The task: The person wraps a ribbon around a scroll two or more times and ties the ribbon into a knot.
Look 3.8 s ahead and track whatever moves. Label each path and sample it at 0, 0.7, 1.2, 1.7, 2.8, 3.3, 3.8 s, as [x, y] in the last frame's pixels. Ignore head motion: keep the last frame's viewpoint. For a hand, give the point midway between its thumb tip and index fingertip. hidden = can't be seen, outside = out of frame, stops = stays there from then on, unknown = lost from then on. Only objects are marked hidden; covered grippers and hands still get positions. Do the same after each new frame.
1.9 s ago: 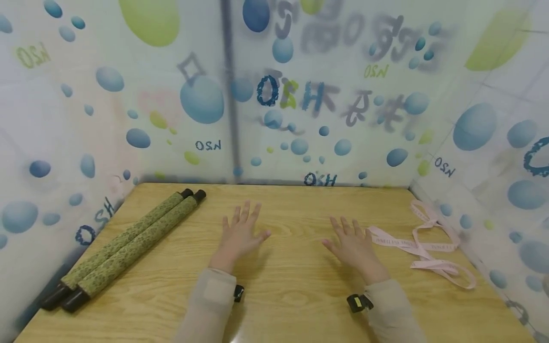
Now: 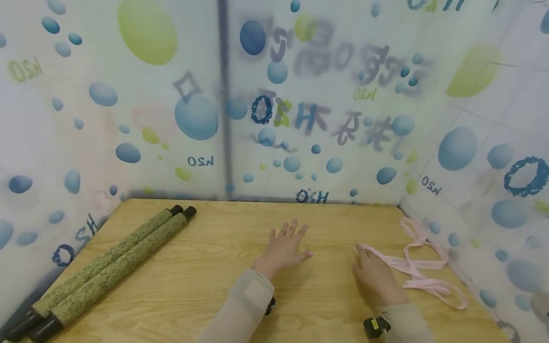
pink ribbon: [412, 266] [403, 271] [383, 272] [363, 275] [302, 256] [289, 258] [281, 262]
left hand: [305, 238] [313, 246] [321, 250] [314, 263] [239, 255] [196, 261] [162, 269]
right hand: [351, 256] [331, 253] [317, 253] [313, 256] [332, 257] [345, 256] [370, 259]

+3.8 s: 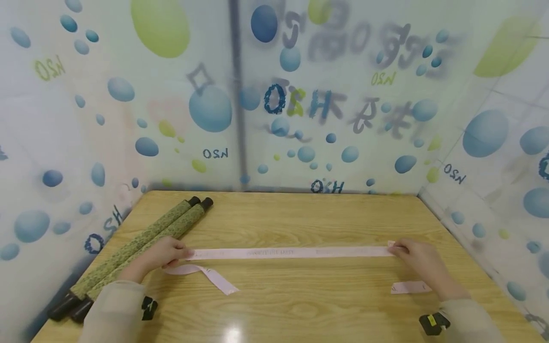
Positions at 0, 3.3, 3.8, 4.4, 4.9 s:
green patterned scroll: [139, 252] [139, 252] [130, 248] [131, 248] [148, 244]
pink ribbon: [296, 252] [295, 296] stops
left hand: [183, 257] [123, 244] [117, 246] [124, 251] [148, 243]
right hand: [387, 251] [440, 240] [371, 237] [350, 240] [326, 248]

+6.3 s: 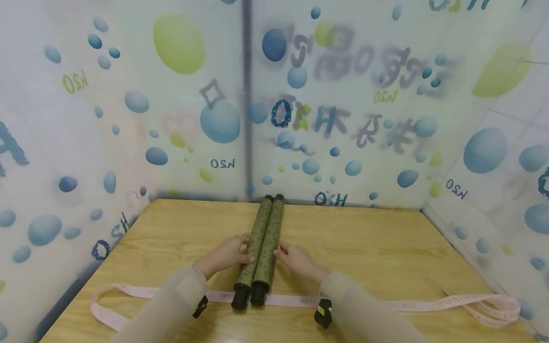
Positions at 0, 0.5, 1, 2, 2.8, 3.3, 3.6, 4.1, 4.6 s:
green patterned scroll: [263, 246] [272, 248] [277, 249] [289, 280] stops
pink ribbon: [300, 301] [300, 301] [300, 301] [300, 301] [311, 302] [308, 292] [267, 284] [267, 281] [308, 274]
left hand: [248, 248] [262, 251] [265, 243] [273, 280] [257, 297] [256, 286] [258, 279] [261, 281] [238, 267]
right hand: [272, 246] [275, 243] [278, 247] [297, 285] [306, 304] [303, 287] [300, 278] [299, 275] [322, 262]

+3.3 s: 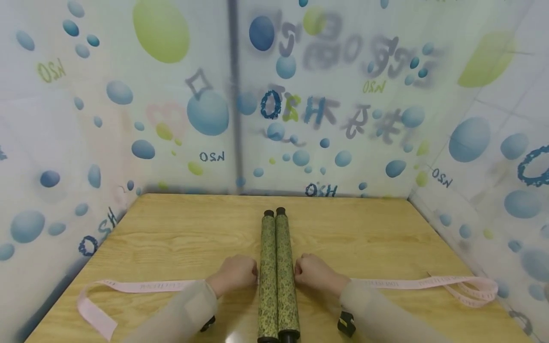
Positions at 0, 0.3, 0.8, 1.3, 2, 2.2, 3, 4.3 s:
pink ribbon: [297, 281] [256, 275] [256, 272] [297, 264] [297, 268] [297, 268] [300, 254] [286, 216]
left hand: [247, 278] [249, 271] [252, 273] [229, 260] [202, 244] [204, 232] [237, 190] [290, 190]
right hand: [294, 278] [291, 269] [290, 266] [313, 253] [344, 239] [342, 232] [312, 190] [279, 176]

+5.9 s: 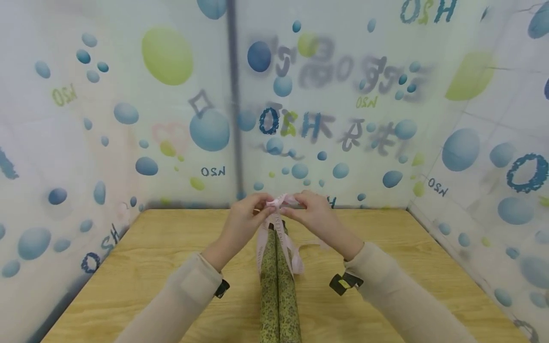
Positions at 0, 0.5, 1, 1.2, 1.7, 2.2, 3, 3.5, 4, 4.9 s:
pink ribbon: [278, 219] [280, 220] [279, 219] [279, 219] [281, 218] [279, 215] [283, 226] [278, 246] [277, 266] hidden
left hand: [271, 205] [269, 210] [267, 212] [264, 215] [273, 219] [241, 206] [183, 214] [145, 223] [129, 240] [158, 261]
right hand: [281, 211] [279, 206] [283, 208] [284, 207] [285, 207] [300, 208] [342, 206] [358, 218] [372, 242] unknown

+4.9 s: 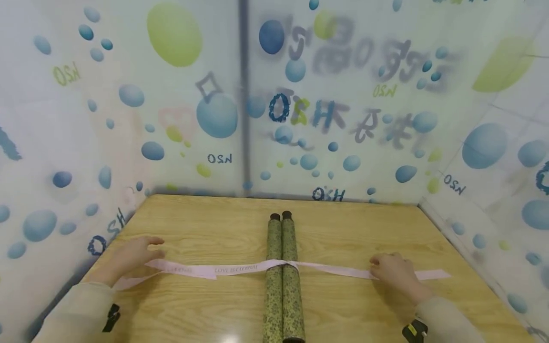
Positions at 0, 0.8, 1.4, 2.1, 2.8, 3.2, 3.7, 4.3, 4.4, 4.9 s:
pink ribbon: hidden [282, 263] [281, 262] [280, 264] [279, 265] [275, 263] [269, 258] [269, 254] stops
left hand: [163, 250] [236, 271] [219, 227] [237, 206] [242, 200] [247, 207] [245, 198] [258, 221] [256, 237] [249, 248]

